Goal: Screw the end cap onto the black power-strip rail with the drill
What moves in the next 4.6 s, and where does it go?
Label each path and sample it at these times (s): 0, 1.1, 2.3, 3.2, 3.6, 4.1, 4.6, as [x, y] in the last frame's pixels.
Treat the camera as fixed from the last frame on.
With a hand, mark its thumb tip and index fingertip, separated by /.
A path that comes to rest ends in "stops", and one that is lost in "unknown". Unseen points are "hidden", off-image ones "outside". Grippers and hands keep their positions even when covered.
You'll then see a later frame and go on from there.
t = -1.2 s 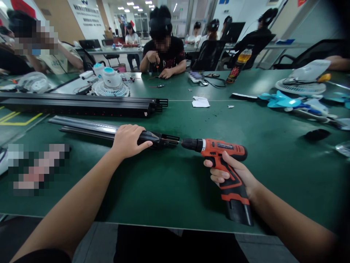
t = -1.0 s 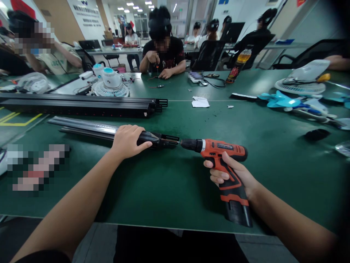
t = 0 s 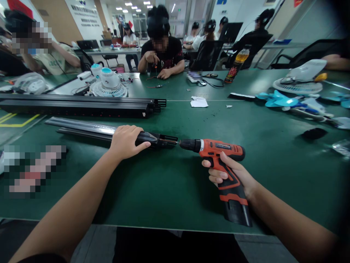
left hand: [149, 142]/[143, 134] [150, 142]/[142, 134] [150, 142]/[143, 134] [150, 142]/[143, 134] [150, 142]/[143, 134] [147, 142]/[144, 131] [142, 139]/[137, 132]

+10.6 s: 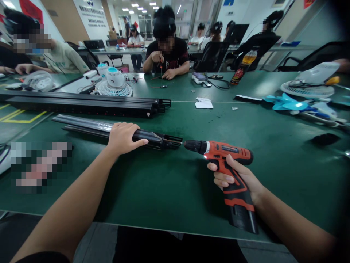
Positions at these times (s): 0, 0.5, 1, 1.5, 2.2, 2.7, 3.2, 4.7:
left hand: [148, 139]/[139, 133] [147, 140]/[139, 133] [147, 139]/[139, 133] [147, 140]/[140, 132] [148, 139]/[140, 132] [148, 140]/[139, 133] [147, 140]/[139, 132] [163, 145]/[166, 134]

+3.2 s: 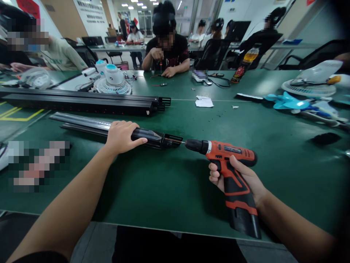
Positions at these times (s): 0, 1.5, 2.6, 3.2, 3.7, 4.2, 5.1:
left hand: [146, 138]/[138, 131] [162, 143]/[165, 132] [142, 134]/[143, 133] [143, 133]/[146, 132] [146, 146]/[139, 143] [148, 144]/[142, 142] [152, 145]/[151, 136]
right hand: [227, 158]/[213, 160] [228, 156]/[218, 163] [230, 158]/[218, 167] [226, 155]/[215, 164] [228, 154]/[215, 163] [226, 152]/[215, 156] [229, 153]/[219, 155]

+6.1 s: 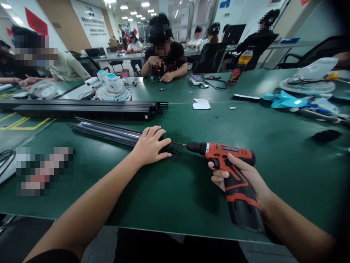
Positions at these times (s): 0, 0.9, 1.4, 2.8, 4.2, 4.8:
left hand: [170, 153]/[169, 143] [168, 153]/[162, 141] [165, 152]/[162, 142] [153, 135]/[142, 144] [152, 142]/[149, 135] [152, 142]/[149, 134]
right hand: [224, 154]/[216, 157] [228, 153]/[220, 154] stops

